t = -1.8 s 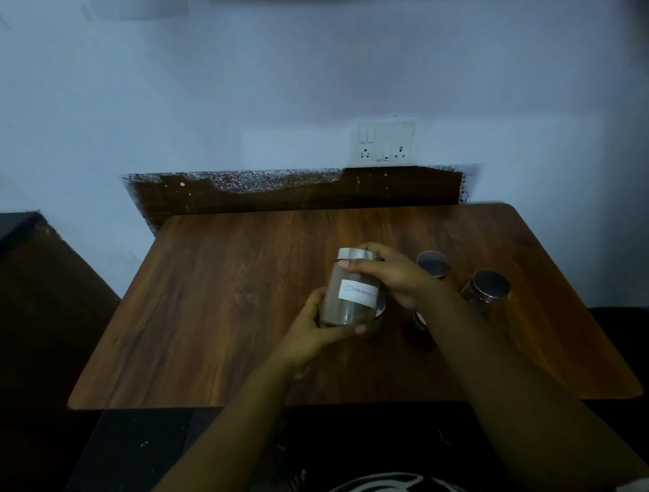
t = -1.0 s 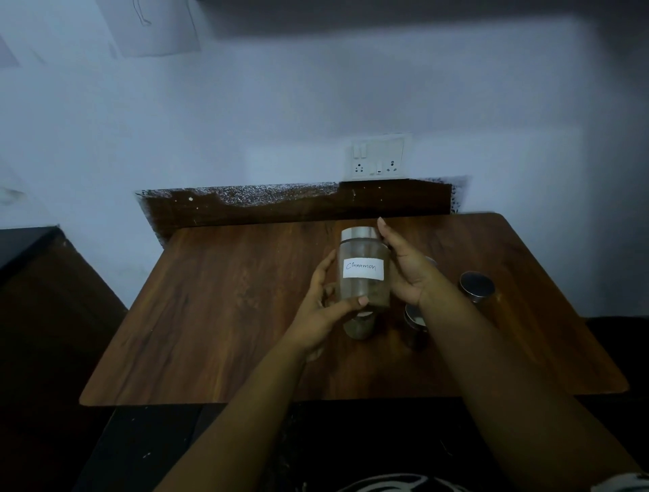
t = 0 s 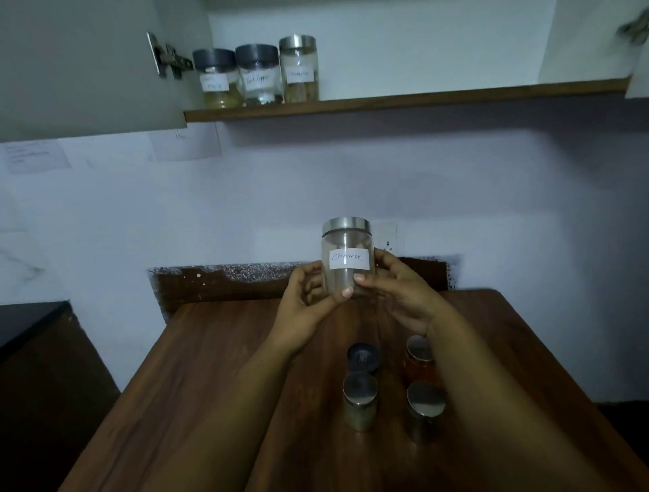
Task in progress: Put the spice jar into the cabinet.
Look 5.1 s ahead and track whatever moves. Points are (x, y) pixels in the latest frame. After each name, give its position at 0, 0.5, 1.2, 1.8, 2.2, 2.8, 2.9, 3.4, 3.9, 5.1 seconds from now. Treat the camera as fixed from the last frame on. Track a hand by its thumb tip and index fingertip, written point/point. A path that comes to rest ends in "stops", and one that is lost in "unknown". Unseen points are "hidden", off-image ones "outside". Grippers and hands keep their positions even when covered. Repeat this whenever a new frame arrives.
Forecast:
cinnamon jar with silver lid: (348, 258) (348, 156) (321, 35) (342, 66) (338, 69) (337, 69) (334, 68) (339, 69) (338, 68) (339, 79)
left hand: (353, 295)/(327, 269) (353, 192)/(326, 161) (325, 77)/(303, 38) (295, 100)/(288, 104) (295, 99)/(289, 101) (292, 98)/(289, 108) (293, 99)/(289, 107) (290, 99)/(288, 108) (289, 102)/(288, 107) (306, 145)/(291, 134)
right hand: (356, 283)/(356, 254) (342, 179)/(356, 151) (317, 65)/(336, 22) (339, 90)/(356, 59) (329, 101)/(350, 73) (335, 96)/(351, 86) (338, 98)/(348, 89) (336, 98)/(357, 82) (332, 98)/(348, 88) (374, 123)/(384, 92)

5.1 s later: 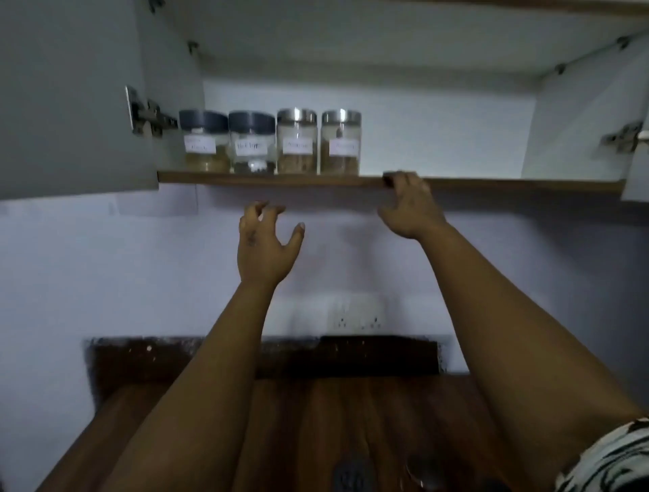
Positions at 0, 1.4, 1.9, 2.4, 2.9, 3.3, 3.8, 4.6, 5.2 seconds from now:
fennel jar with silver lid: hidden outside (362, 490) (378, 486) outside outside outside (436, 329) (412, 142)
left hand: (301, 225)/(283, 211) outside outside/(356, 486) outside/(367, 468) outside/(376, 467) outside/(385, 475) outside/(407, 469) (431, 362)/(387, 304) (403, 182)/(385, 131)
right hand: (378, 206)/(388, 176) outside/(341, 490) (336, 439)/(347, 430) (352, 436)/(354, 428) (377, 439)/(373, 432) (390, 449)/(380, 439) (410, 429)/(406, 435) (431, 355)/(431, 316) (406, 180)/(425, 129)

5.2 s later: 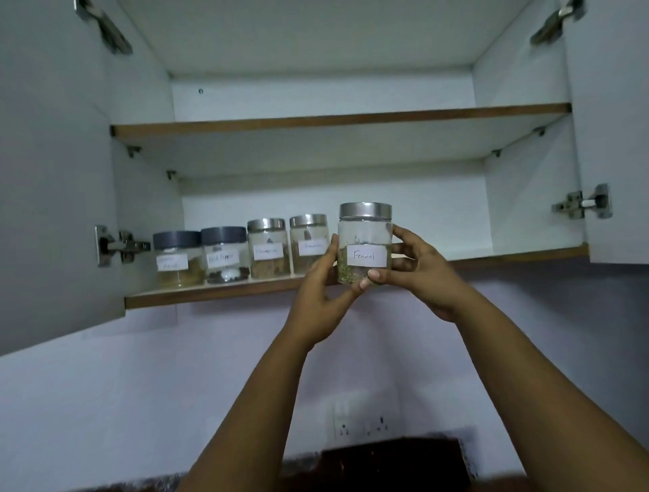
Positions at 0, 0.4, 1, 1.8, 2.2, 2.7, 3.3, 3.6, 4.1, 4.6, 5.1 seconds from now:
fennel jar with silver lid: (365, 244) (367, 237) (353, 238) stops
left hand: (367, 279)/(342, 232) (366, 262)/(346, 234) (335, 271)/(327, 276) (337, 274)/(327, 276) (337, 274)/(326, 278) (336, 310)/(324, 278) outside outside outside unknown
right hand: (369, 277)/(380, 225) (373, 261)/(380, 221) (357, 266)/(362, 241) (355, 267)/(360, 243) (354, 265)/(363, 238) (378, 292)/(386, 264) outside outside outside outside outside

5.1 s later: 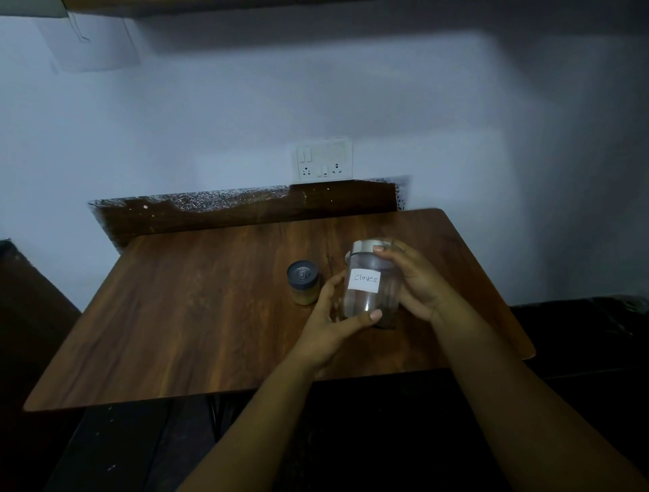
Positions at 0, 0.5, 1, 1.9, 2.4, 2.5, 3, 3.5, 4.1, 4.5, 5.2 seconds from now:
cloves jar with silver lid: (371, 284) (367, 271) (354, 239) (324, 90) outside outside outside outside outside outside outside
left hand: (379, 318)/(356, 276) (382, 303)/(346, 260) (370, 269)/(338, 230) (329, 118)/(303, 80) outside outside outside outside outside outside (317, 68)/(295, 18)
right hand: (371, 249)/(365, 245) (369, 239)/(365, 235) (360, 210)/(355, 209) (330, 111)/(349, 70) outside outside outside outside outside outside (339, 39)/(371, 0)

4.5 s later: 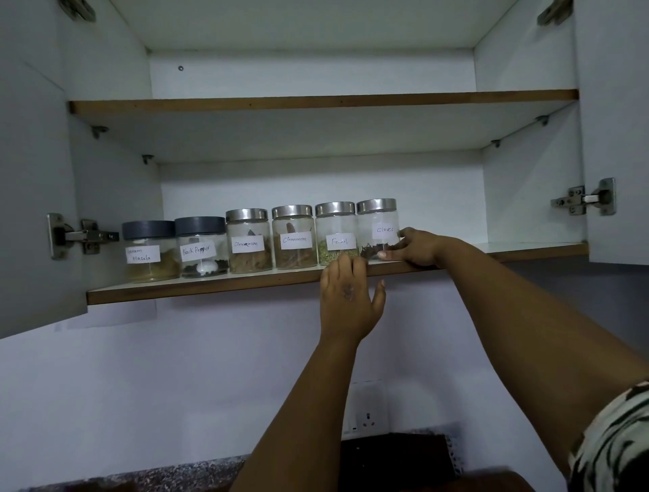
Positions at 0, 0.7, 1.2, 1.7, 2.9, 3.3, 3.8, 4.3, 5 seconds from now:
coriander powder jar with gray lid: outside outside outside outside outside outside (445, 382) (483, 227) (430, 227)
left hand: (377, 282)/(361, 273) (366, 348)/(340, 301) outside outside outside outside (468, 413)/(421, 369) (499, 248)/(449, 213) (416, 253)/(402, 263)
right hand: (374, 253)/(394, 238) (391, 319)/(418, 283) outside outside outside (372, 463)/(364, 471) (447, 352)/(432, 348) (481, 198)/(461, 201) (432, 200)/(425, 209)

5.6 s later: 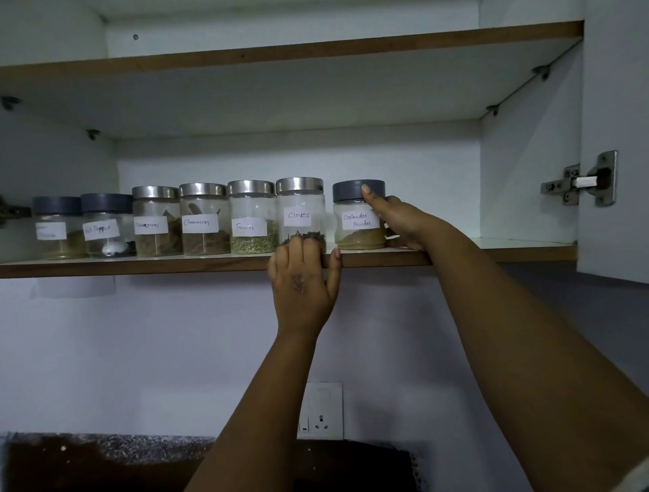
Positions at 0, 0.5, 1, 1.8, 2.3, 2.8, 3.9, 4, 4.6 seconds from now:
left hand: (328, 248)/(316, 257) (329, 253)/(318, 261) (333, 254)/(317, 261) (333, 278)/(320, 259) outside outside outside outside outside
right hand: (362, 184)/(368, 205) (363, 186)/(365, 207) (360, 187)/(364, 208) (371, 249)/(401, 233) outside outside outside outside outside

